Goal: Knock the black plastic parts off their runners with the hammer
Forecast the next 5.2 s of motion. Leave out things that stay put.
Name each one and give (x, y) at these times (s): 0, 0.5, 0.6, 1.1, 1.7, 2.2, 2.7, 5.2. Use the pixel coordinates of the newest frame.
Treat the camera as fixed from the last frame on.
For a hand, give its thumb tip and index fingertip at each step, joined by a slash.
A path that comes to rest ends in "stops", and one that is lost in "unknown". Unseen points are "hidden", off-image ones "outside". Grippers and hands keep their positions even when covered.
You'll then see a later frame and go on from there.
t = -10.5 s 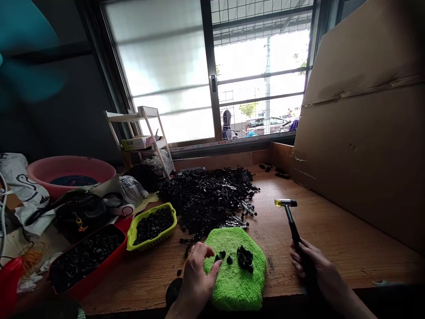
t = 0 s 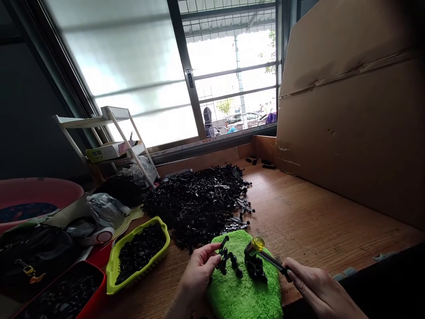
small hammer with yellow tip and black handle: (271, 260) (271, 262) (271, 262) (272, 262) (271, 261) (271, 264) (258, 260) hidden
black plastic runner: (222, 254) (220, 258) (220, 256) (229, 248) (230, 249) (230, 248) (232, 251) hidden
left hand: (224, 255)/(224, 245) (220, 257)/(223, 250) (221, 256)/(221, 248) (230, 244)/(227, 237) stops
right hand: (289, 274)/(295, 289) (290, 276)/(296, 290) (290, 275)/(295, 289) (292, 277)/(294, 291) (290, 274)/(296, 289) (288, 277)/(296, 292) (274, 269)/(270, 277) unknown

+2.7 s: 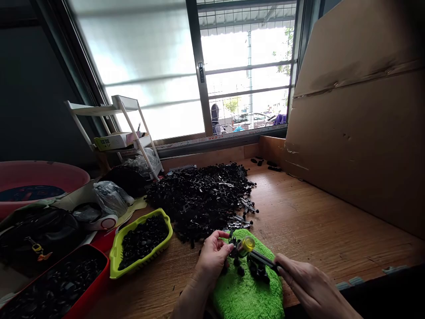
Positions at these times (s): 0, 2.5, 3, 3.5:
small hammer with yellow tip and black handle: (263, 260) hidden hidden (273, 268)
black plastic runner: (234, 248) hidden (230, 275) (230, 274)

